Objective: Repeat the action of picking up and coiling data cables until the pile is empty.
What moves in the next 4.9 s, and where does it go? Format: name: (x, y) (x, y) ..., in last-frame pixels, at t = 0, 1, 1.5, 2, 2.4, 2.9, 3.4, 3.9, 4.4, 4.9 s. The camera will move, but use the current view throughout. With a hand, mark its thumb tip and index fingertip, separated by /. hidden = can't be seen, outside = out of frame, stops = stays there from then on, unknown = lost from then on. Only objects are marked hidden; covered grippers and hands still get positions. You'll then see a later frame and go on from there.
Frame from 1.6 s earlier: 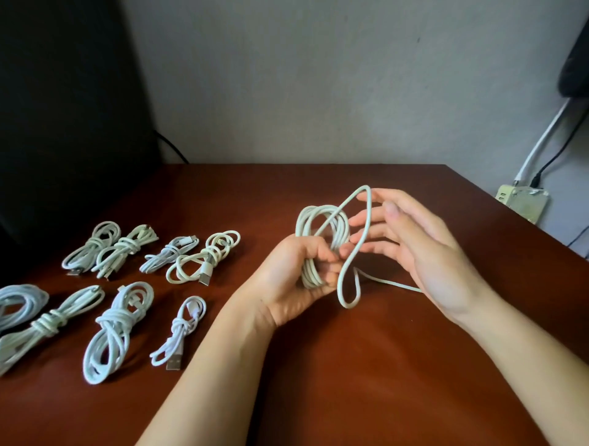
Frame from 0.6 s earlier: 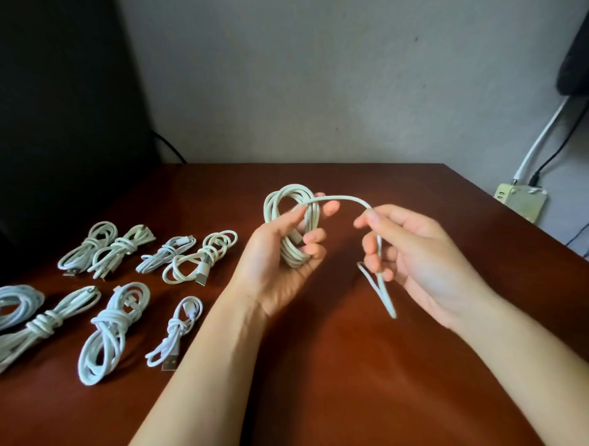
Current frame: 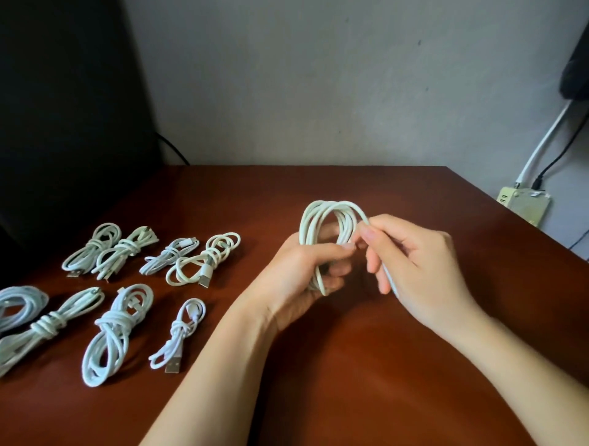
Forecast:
white data cable: (329, 235) (334, 242) (344, 248) (343, 247) (366, 276) (364, 282) (367, 261) (435, 201) (417, 221) (377, 273)
left hand: (360, 252)/(364, 242) (351, 254)/(368, 250) (362, 261)/(377, 272) (366, 267)/(382, 256) (392, 313)/(410, 279) unknown
right hand: (360, 224)/(351, 247) (356, 238)/(353, 272) (359, 247)/(377, 267) (359, 237)/(349, 211) (368, 227)/(368, 251) (363, 231)/(353, 258) (358, 217)/(361, 244) (467, 177)/(444, 193) (433, 181)/(422, 199) (372, 214)/(372, 248)

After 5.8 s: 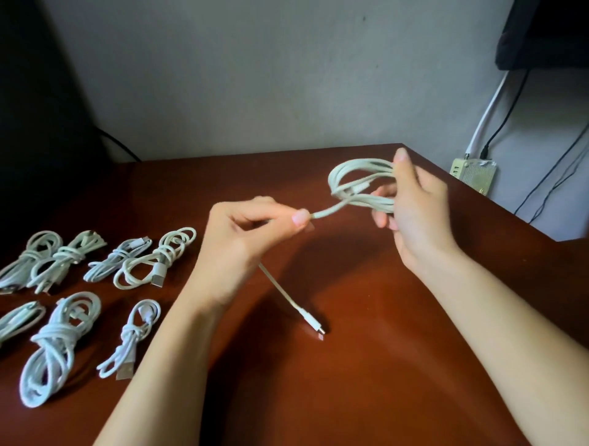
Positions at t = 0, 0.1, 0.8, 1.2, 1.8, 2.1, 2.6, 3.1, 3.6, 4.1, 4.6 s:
white data cable: (366, 184) (387, 172) (368, 196) (322, 261) (343, 221) (364, 201) (359, 186) (347, 196) (364, 190) (355, 202) (318, 268)
left hand: (316, 223)/(314, 228) (334, 247)/(329, 253) (287, 218)/(270, 247) (254, 187)/(244, 212) (324, 193)/(312, 217) (364, 228)/(367, 251) (378, 255)/(383, 244) (345, 212)/(371, 214) (378, 266)/(387, 244) (338, 250)/(333, 271) (294, 229)/(284, 247)
right hand: (400, 150)/(380, 175) (421, 148)/(398, 164) (368, 146)/(366, 180) (305, 210)/(312, 244) (340, 181)/(343, 194) (382, 157)/(378, 187) (378, 152)/(372, 179) (351, 163)/(366, 204) (385, 153)/(374, 192) (348, 179)/(353, 196) (302, 221)/(318, 263)

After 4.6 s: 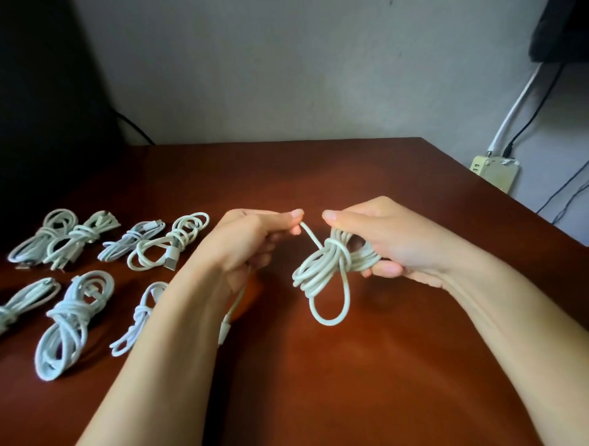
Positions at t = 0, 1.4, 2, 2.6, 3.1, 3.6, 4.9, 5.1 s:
white data cable: (335, 259) (362, 182) (354, 193) (326, 267) (326, 229) (353, 194) (320, 230) (312, 241)
left hand: (311, 218)/(300, 236) (376, 237)/(377, 254) (336, 228)/(322, 256) (316, 218)/(302, 245) (321, 191)/(303, 227) (366, 230)/(379, 253) (307, 230)/(311, 195) (311, 219)/(303, 182)
right hand: (321, 210)/(336, 254) (388, 160)/(366, 187) (358, 164)/(351, 193) (316, 217)/(330, 226) (332, 187)/(330, 197) (380, 158)/(370, 174) (319, 196)/(304, 227) (303, 206)/(309, 240)

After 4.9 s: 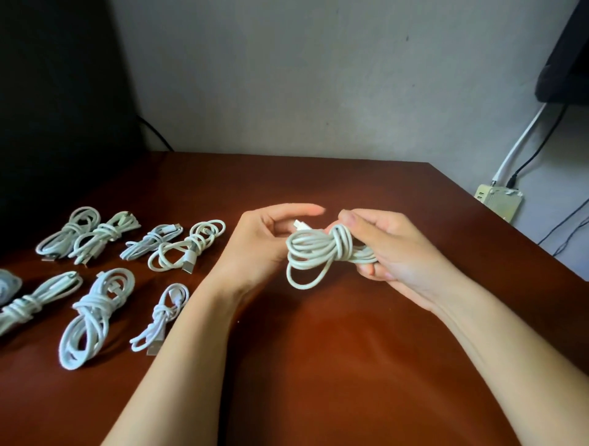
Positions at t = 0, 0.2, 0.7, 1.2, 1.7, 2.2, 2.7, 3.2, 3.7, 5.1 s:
white data cable: (335, 246) (328, 257) (329, 248) (342, 243) (337, 238) (329, 249) (332, 245) (347, 257) (341, 249) (328, 246)
left hand: (322, 246)/(327, 213) (328, 236)/(322, 201) (319, 216)/(325, 210) (335, 224)/(348, 259) (339, 216)/(338, 241) (327, 219)/(343, 245) (327, 221)/(338, 232) (360, 233)/(377, 264) (346, 234)/(363, 257) (330, 237)/(339, 249)
right hand: (338, 216)/(320, 242) (324, 224)/(327, 255) (331, 224)/(317, 209) (347, 211)/(335, 212) (349, 215)/(344, 208) (336, 232)/(328, 219) (342, 220)/(335, 215) (354, 214)/(336, 221) (343, 208)/(330, 205) (345, 237)/(355, 230)

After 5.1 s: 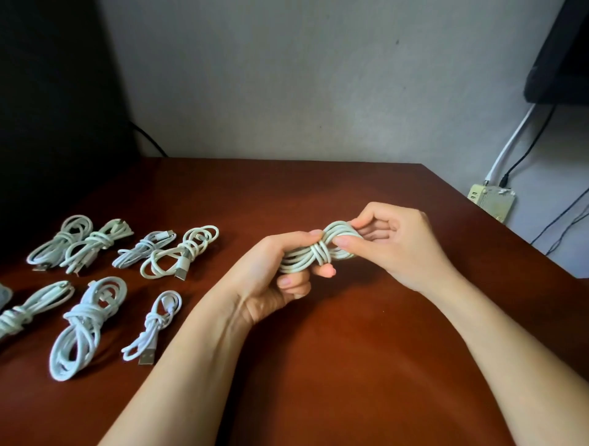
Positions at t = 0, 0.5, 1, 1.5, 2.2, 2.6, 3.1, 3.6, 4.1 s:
left hand: (322, 241)/(331, 253) (321, 234)/(337, 243) (319, 229)/(331, 242) (317, 227)/(331, 236) (315, 228)/(331, 238) (326, 224)/(341, 239) (334, 222)/(339, 246) (334, 225)/(343, 239) (331, 216)/(338, 257)
right hand: (337, 240)/(346, 233) (335, 235)/(339, 229) (340, 226)/(328, 223) (340, 220)/(323, 220) (338, 225)/(315, 227) (339, 223)/(325, 221) (333, 224)/(325, 215) (343, 207)/(321, 218) (347, 209)/(323, 223)

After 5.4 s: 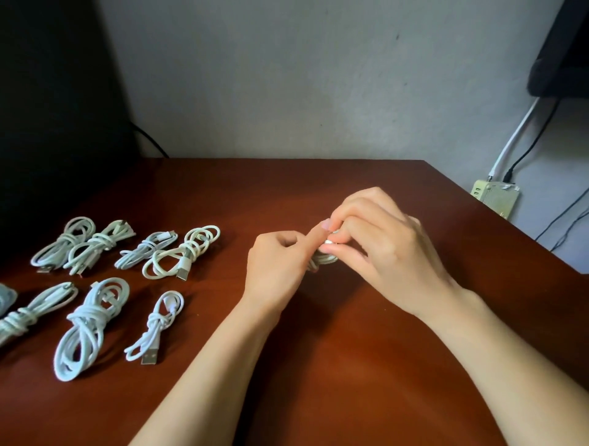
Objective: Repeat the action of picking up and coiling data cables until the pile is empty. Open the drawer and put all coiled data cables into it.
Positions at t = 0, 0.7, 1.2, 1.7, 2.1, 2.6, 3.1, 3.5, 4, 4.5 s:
white data cable: (324, 254) (336, 249) (328, 251) (294, 255) (238, 246) (234, 259) (229, 275) stops
left hand: (327, 216)/(323, 264) (332, 220)/(329, 264) (318, 213)/(331, 266) (307, 260)/(293, 260) (242, 246)/(222, 257) (264, 259)/(243, 222) outside/(349, 358) outside/(390, 403) outside/(393, 400) outside/(392, 404)
right hand: (323, 234)/(341, 237) (335, 211)/(335, 223) (324, 226)/(324, 226) (296, 232)/(292, 236) (240, 225)/(239, 229) (258, 252)/(256, 219) outside/(353, 431) outside outside outside

